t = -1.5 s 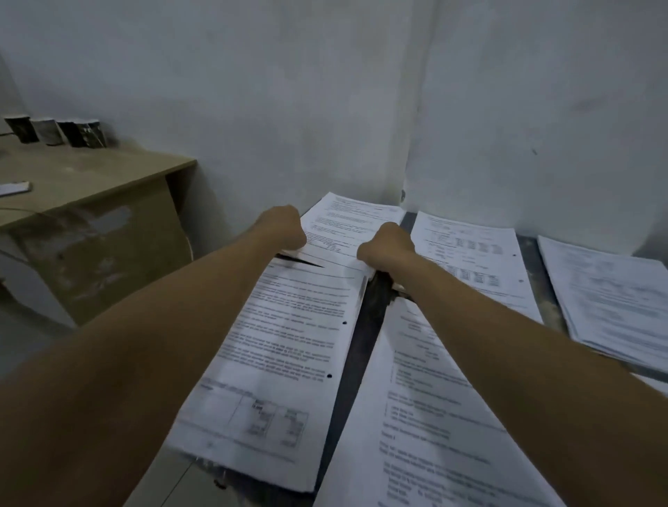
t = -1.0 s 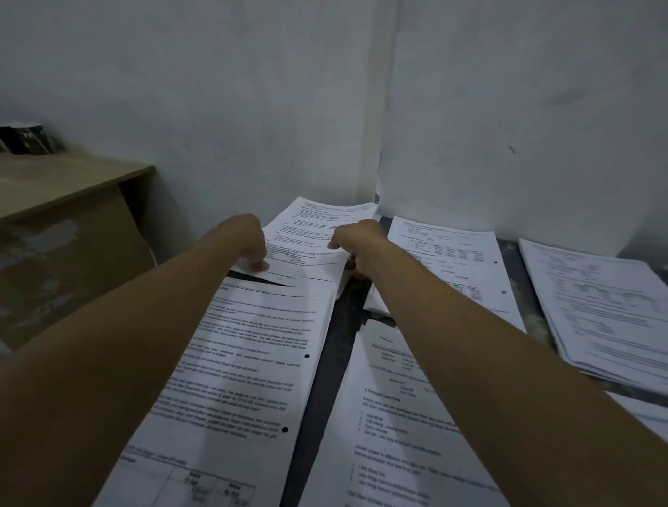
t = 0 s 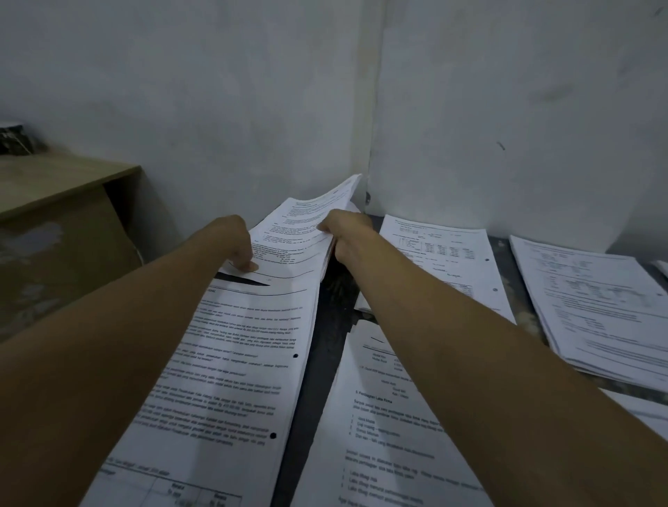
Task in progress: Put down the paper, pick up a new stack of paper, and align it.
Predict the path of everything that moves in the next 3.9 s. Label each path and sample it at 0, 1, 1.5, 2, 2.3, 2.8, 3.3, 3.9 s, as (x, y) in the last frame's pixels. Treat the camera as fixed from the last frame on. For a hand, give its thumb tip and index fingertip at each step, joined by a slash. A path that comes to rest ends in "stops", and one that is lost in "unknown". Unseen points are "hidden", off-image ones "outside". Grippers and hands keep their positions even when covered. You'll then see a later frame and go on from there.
stack of printed text pages: (292, 235) (367, 97) outside outside outside outside hidden hidden
left hand: (254, 268)/(230, 240) (310, 102)/(294, 101) (567, 114)/(556, 86) outside outside outside unknown
right hand: (318, 234)/(321, 227) (421, 151)/(420, 112) outside outside unknown

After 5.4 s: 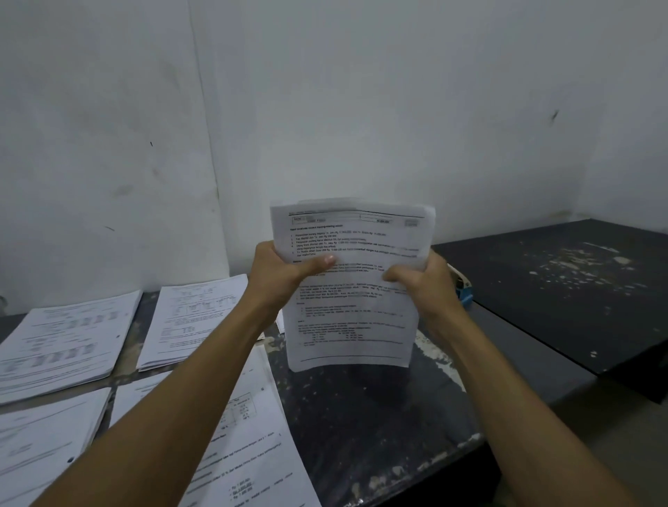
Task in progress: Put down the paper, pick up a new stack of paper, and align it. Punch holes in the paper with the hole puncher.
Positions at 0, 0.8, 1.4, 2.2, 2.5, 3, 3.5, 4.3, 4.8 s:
stack of printed text pages: (351, 285) (363, 269) (392, 305) (415, 305) (415, 307) (414, 312) (408, 315) (408, 318) (402, 318)
blue hole puncher: (460, 290) (460, 290) (460, 290) (458, 271) (448, 277) (447, 281) (457, 284) (470, 287) (464, 294)
left hand: (333, 258)/(321, 243) (342, 262)/(337, 249) (374, 300)/(368, 291) (396, 300)/(382, 293) (394, 302)/(381, 295) (395, 309)/(383, 301) stops
right hand: (387, 271)/(391, 251) (394, 263)/(394, 259) (427, 242)/(423, 244) (424, 254)/(431, 268) (419, 257)/(430, 274) (417, 258)/(423, 267) (418, 272)/(414, 277) (419, 274)/(418, 269) (410, 286)/(415, 274)

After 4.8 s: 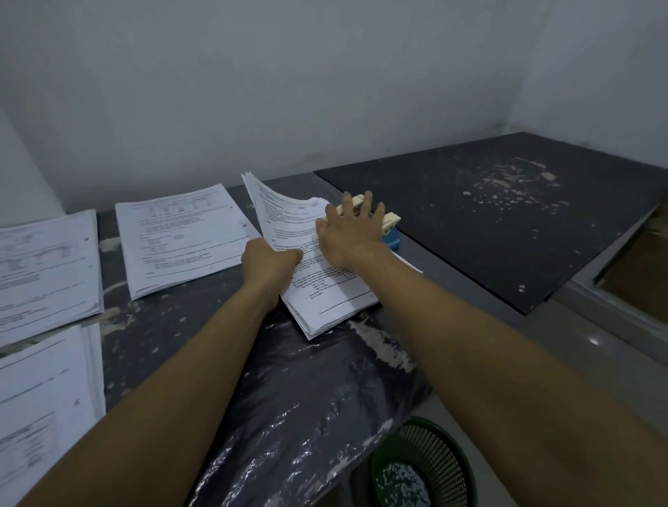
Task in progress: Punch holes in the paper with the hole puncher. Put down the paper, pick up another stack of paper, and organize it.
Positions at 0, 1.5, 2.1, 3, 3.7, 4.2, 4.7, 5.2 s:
stack of printed text pages: (313, 261) (283, 257) (174, 266) outside outside outside outside outside
blue hole puncher: (386, 230) (361, 235) stops
left hand: (300, 251)/(291, 240) (254, 250)/(242, 235) (120, 268)/(112, 242) outside outside outside outside outside
right hand: (323, 219)/(332, 202) (318, 174)/(332, 191) (224, 220)/(237, 230) (38, 466)/(64, 453) (13, 488)/(42, 412) (16, 496)/(111, 357) (34, 492)/(42, 425) outside

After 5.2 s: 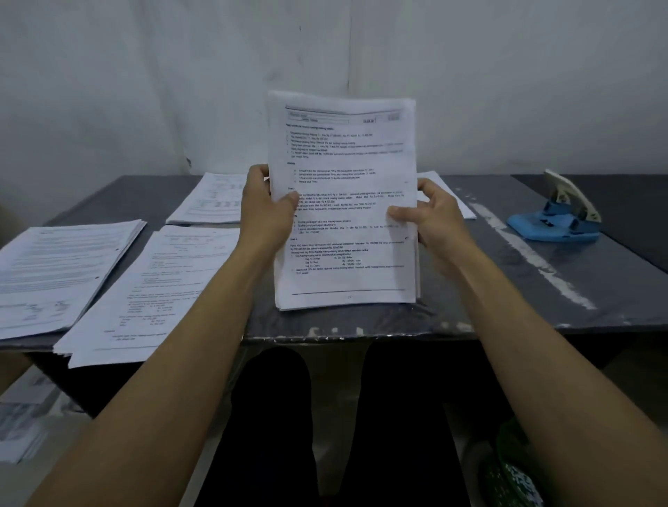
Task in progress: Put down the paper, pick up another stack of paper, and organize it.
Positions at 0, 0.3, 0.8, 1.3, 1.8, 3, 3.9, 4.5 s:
stack of printed text pages: (344, 204) (355, 185) (357, 184) (356, 188) (357, 186) (363, 185) (276, 174) (181, 259)
left hand: (293, 189)/(279, 172) (301, 164)/(289, 151) (299, 153)/(292, 151) (315, 169)/(303, 154) (323, 169)/(315, 155) (329, 158)/(316, 143) (229, 147)/(225, 142) (143, 247)/(134, 239)
right hand: (387, 212)/(396, 192) (400, 187)/(405, 168) (404, 178)/(409, 162) (407, 201)/(407, 191) (404, 199)/(404, 185) (430, 184)/(420, 172) (324, 157)/(325, 153) (224, 238)/(226, 229)

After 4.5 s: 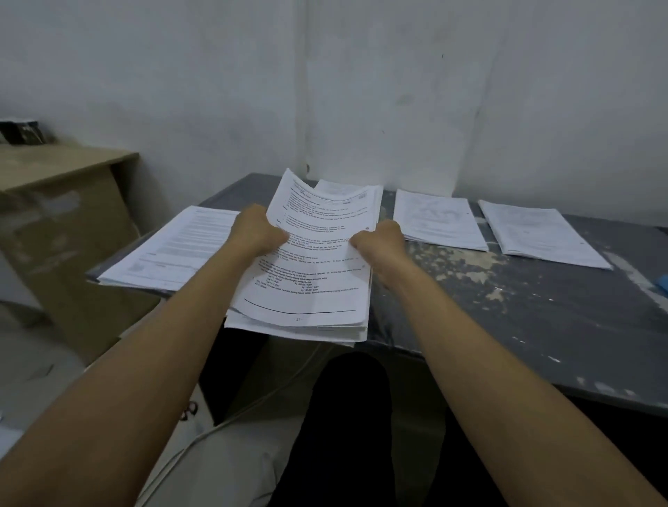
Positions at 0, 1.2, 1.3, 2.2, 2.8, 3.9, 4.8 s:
stack of printed text pages: (315, 251) (330, 271) (334, 260) (445, 197) (464, 172) (462, 200) (457, 200)
left hand: (288, 235)/(280, 227) (305, 258)/(281, 222) (313, 244)/(287, 226) (403, 191)/(394, 176) (420, 170)/(410, 156) (418, 173)/(410, 168) (410, 182)/(402, 176)
right hand: (357, 240)/(358, 232) (365, 270)/(406, 242) (369, 264)/(414, 249) (485, 208)/(490, 194) (513, 193)/(509, 187) (505, 208)/(502, 197) (499, 213)/(496, 201)

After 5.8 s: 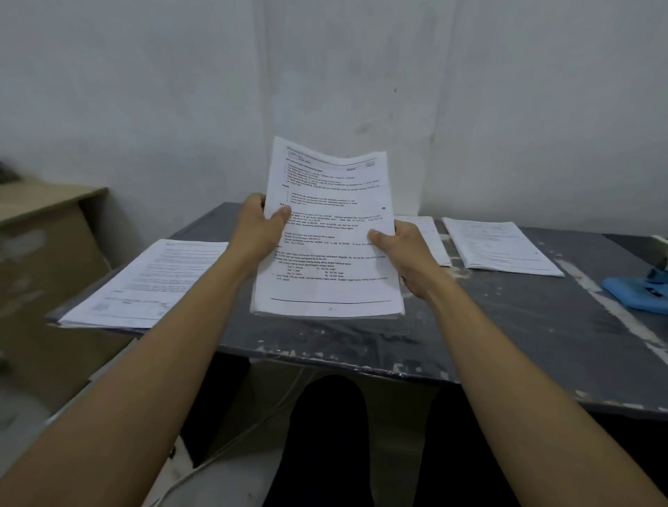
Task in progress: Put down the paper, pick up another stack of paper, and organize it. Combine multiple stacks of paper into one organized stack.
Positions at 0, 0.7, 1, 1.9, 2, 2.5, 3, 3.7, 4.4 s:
stack of printed text pages: (329, 230) (200, 264) (170, 273) (177, 276) (175, 275) (211, 226) (326, 185) (409, 193) (419, 206)
left hand: (287, 203)/(279, 203) (153, 259)/(147, 259) (128, 264)/(121, 265) (136, 271)/(121, 264) (135, 272)/(123, 272) (166, 230)/(158, 224) (283, 201)/(282, 192) (368, 183)/(362, 183) (385, 192)/(376, 187)
right hand: (370, 231)/(365, 227) (240, 255)/(238, 256) (208, 267)/(215, 265) (208, 270)/(214, 266) (209, 271)/(214, 269) (244, 241)/(264, 225) (363, 195)/(369, 185) (447, 189)/(453, 189) (447, 213)/(461, 205)

